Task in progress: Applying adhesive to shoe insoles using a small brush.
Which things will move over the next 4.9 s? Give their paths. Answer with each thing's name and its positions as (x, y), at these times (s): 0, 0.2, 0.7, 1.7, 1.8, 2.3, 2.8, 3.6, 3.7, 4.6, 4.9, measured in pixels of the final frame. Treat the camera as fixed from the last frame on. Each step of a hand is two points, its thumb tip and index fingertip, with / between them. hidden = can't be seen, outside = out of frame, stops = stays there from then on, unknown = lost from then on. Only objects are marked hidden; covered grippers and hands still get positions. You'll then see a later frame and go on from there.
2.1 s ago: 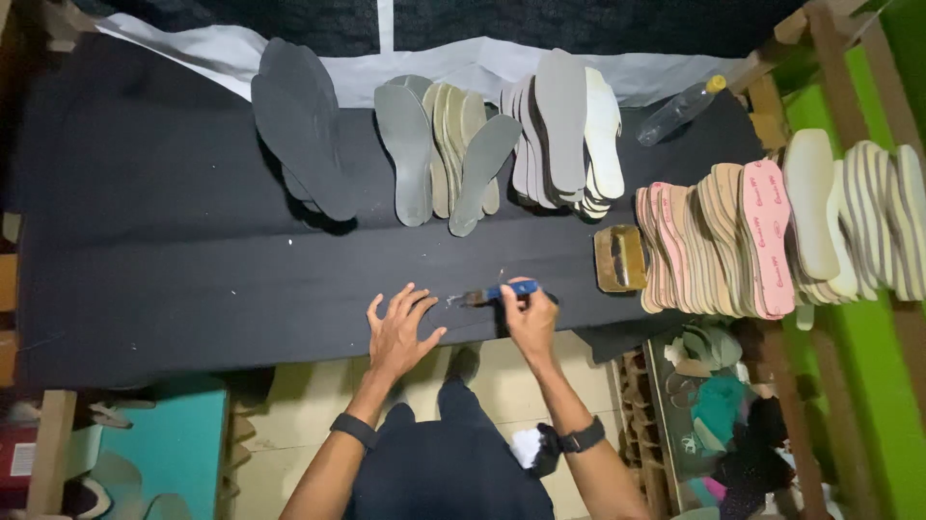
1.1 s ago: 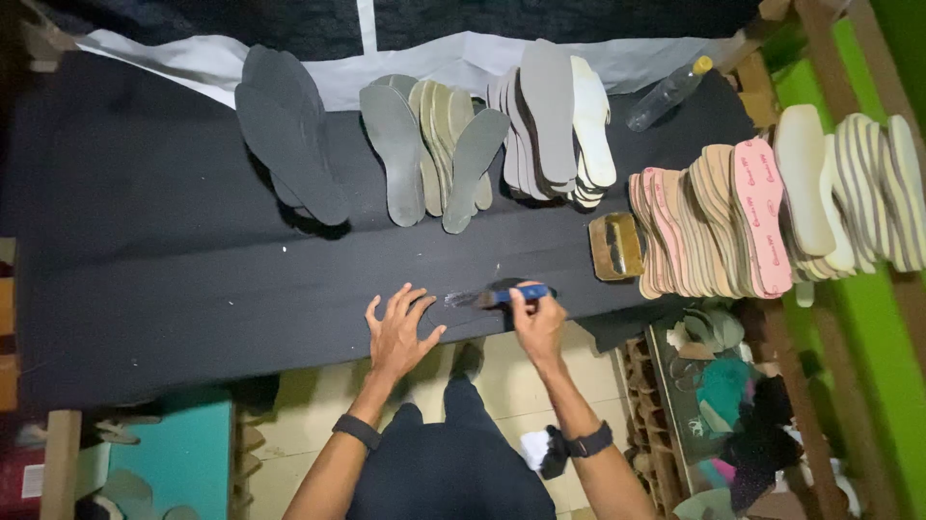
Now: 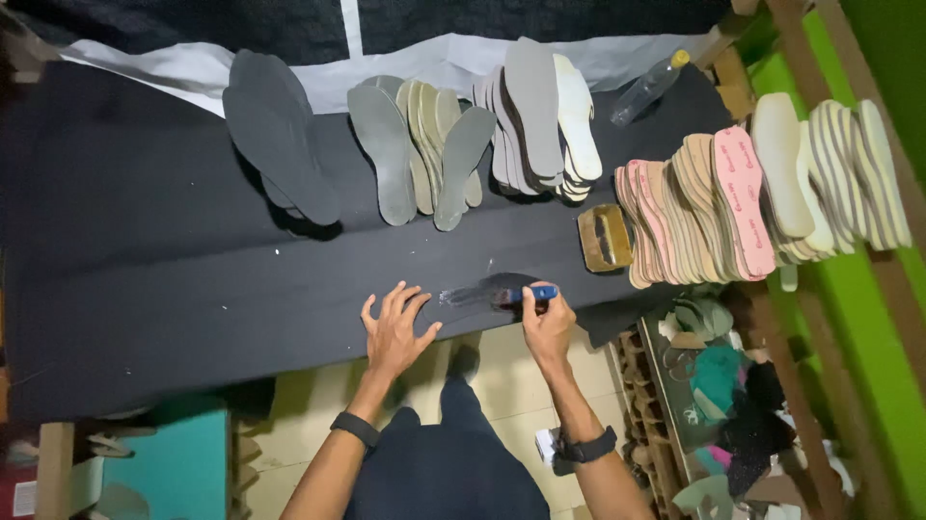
blue-handled brush: (527, 295) (481, 304) (483, 304) (486, 303) (514, 296) (504, 300) (510, 302) (542, 285) (560, 283) (515, 284) (564, 283)
right hand: (525, 288)/(530, 289) (490, 297)/(494, 296) (489, 298)/(495, 295) (493, 297)/(498, 294) (509, 293)/(515, 291) (502, 297)/(508, 295) (511, 299)/(517, 296) (545, 279)/(551, 280) (561, 275)/(566, 279) (519, 280)/(525, 279) (563, 274)/(569, 277)

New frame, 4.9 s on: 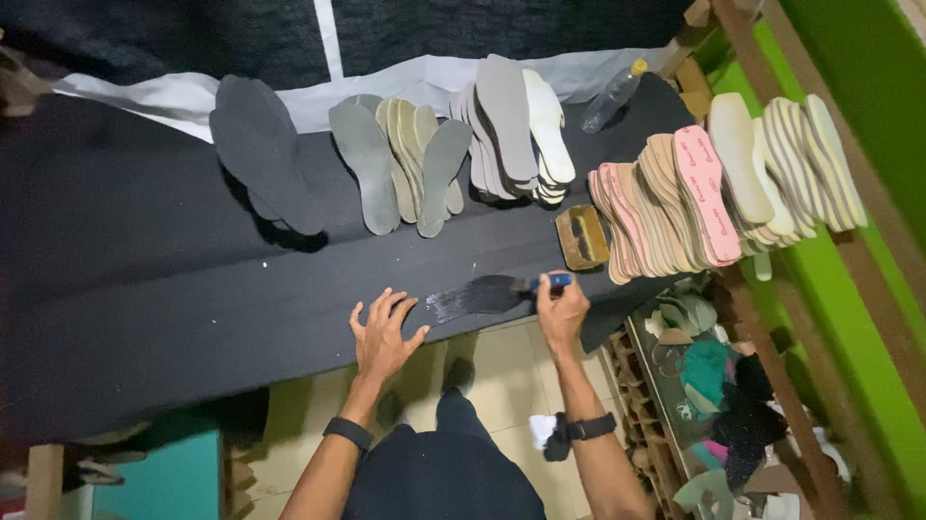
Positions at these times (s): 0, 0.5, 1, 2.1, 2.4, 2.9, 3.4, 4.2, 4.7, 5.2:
blue-handled brush: (544, 283) (561, 298) (557, 285) (639, 236) (639, 232) (647, 227) (648, 218) (471, 292) (459, 295) (459, 295)
left hand: (426, 330)/(413, 303) (428, 329)/(414, 299) (431, 327)/(417, 298) (437, 324)/(425, 294) (435, 328)/(423, 295) (431, 325)/(420, 294) (439, 332)/(431, 317) (443, 342)/(441, 323) (413, 364)/(430, 328) (406, 363)/(422, 329)
right hand: (543, 275)/(549, 278) (562, 292)/(568, 295) (558, 278)/(564, 280) (637, 231)/(644, 230) (635, 230)/(640, 228) (645, 225)/(651, 221) (638, 211)/(644, 204) (473, 285)/(477, 280) (458, 289)/(464, 285) (459, 289)/(465, 288)

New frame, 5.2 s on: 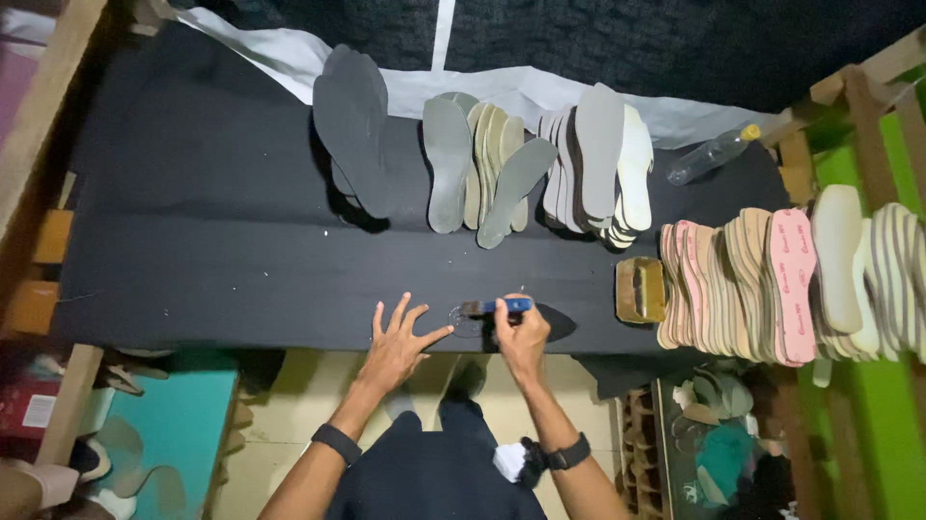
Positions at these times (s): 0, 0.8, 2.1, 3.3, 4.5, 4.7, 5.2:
blue-handled brush: (498, 306) (486, 309) (482, 312) (490, 327) (485, 320) (493, 327) (565, 335)
black pointed insole: (505, 322) (505, 322) (505, 322) (505, 322) (505, 322) (505, 322) (526, 327)
left hand: (426, 358)/(451, 329) (425, 360)/(449, 333) (419, 363)/(444, 333) (421, 360)/(446, 330) (422, 361)/(440, 322) (424, 361)/(443, 323) (480, 345)/(474, 310)
right hand: (500, 301)/(506, 301) (487, 304)/(495, 303) (485, 305)/(491, 304) (493, 323)/(499, 321) (488, 318)/(492, 318) (494, 320)/(500, 322) (573, 331)/(579, 331)

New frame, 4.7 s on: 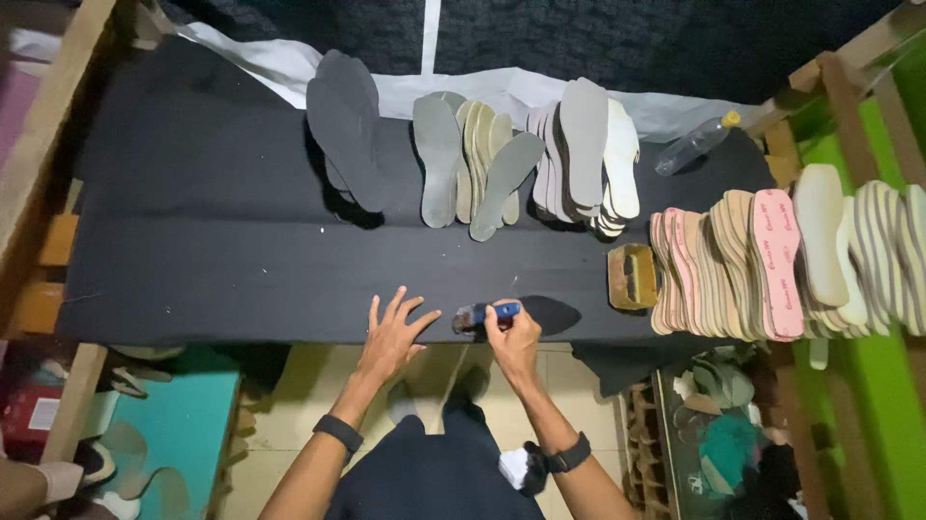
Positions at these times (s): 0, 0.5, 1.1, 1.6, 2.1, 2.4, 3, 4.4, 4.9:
blue-handled brush: (488, 313) (552, 318) (566, 324) (545, 314) (499, 329) (503, 330) (496, 333) (503, 332) (502, 326)
black pointed insole: (514, 316) (527, 312) (530, 298) (518, 288) (504, 293) stops
left hand: (422, 351)/(439, 312) (477, 332)/(469, 298) (494, 331)/(485, 295) (487, 309)/(480, 298) (464, 327)/(489, 302) (454, 333)/(485, 304) stops
right hand: (488, 306)/(495, 308) (566, 312)/(573, 312) (589, 317)/(594, 317) (567, 309)/(573, 306) (515, 325)/(519, 323) (513, 324)/(517, 322) (507, 328)/(512, 325) (505, 330)/(511, 326) (511, 321)/(515, 319)

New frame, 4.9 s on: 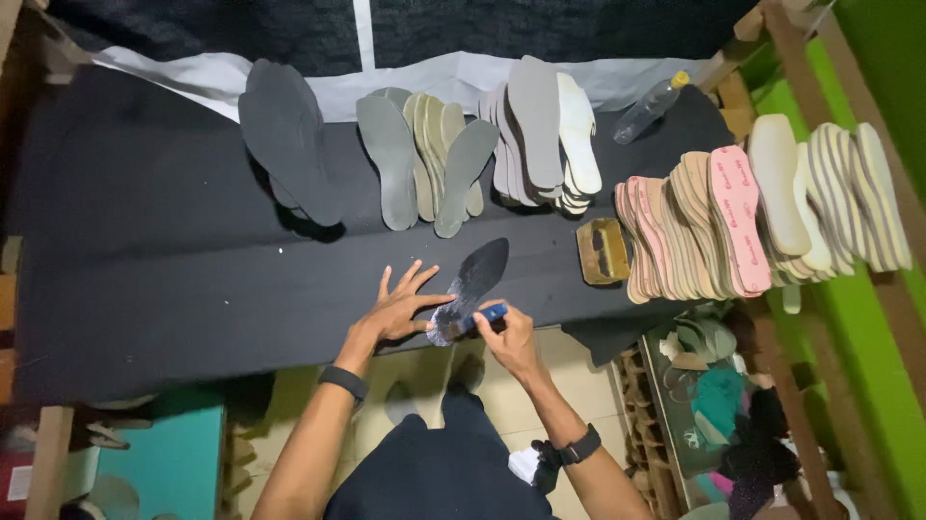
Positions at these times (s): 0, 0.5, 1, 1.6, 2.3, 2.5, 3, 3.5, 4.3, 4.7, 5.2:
blue-handled brush: (476, 319) (602, 287) (655, 260) (651, 251) (671, 288) stops
black pointed insole: (469, 290) (469, 290) (487, 271) (501, 269) (613, 315) (628, 376) outside outside outside outside outside
left hand: (429, 333)/(452, 301) (431, 328)/(453, 296) (487, 304)/(466, 254) (511, 284)/(484, 256) (596, 337)/(598, 294) (612, 395)/(621, 348) outside outside outside outside outside
right hand: (475, 316)/(480, 313) (608, 284)/(610, 280) (665, 252)/(682, 255) (675, 254)/(706, 240) (592, 362)/(617, 340) (599, 413)/(644, 405) outside outside outside outside outside

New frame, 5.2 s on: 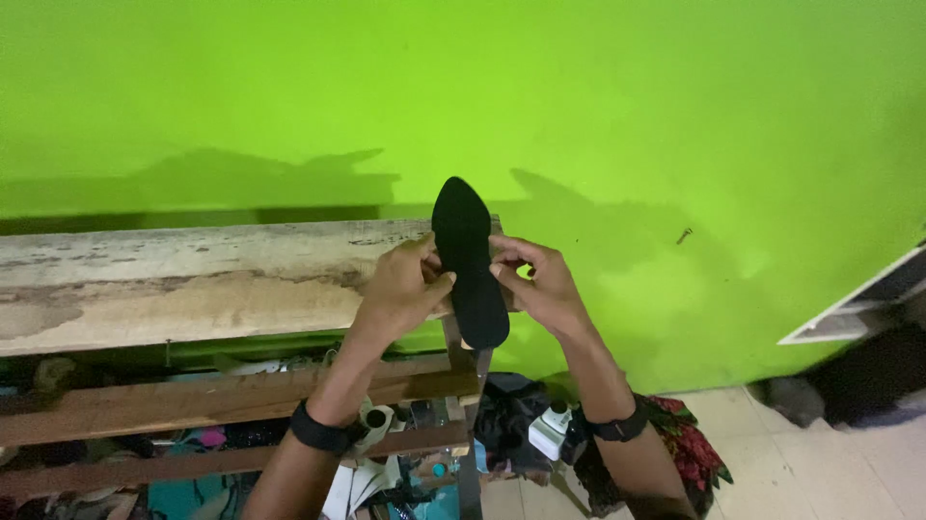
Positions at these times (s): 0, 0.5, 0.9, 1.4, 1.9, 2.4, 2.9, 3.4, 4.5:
black pointed insole: (469, 263) (462, 261) (464, 252) (467, 269) (466, 339) hidden hidden hidden hidden
left hand: (451, 279)/(440, 244) (435, 269)/(439, 240) (445, 275)/(439, 258) (443, 305)/(444, 275) outside unknown
right hand: (496, 270)/(492, 241) (497, 264)/(502, 239) (479, 324)/(492, 277) (479, 350)/(501, 305) outside outside unknown

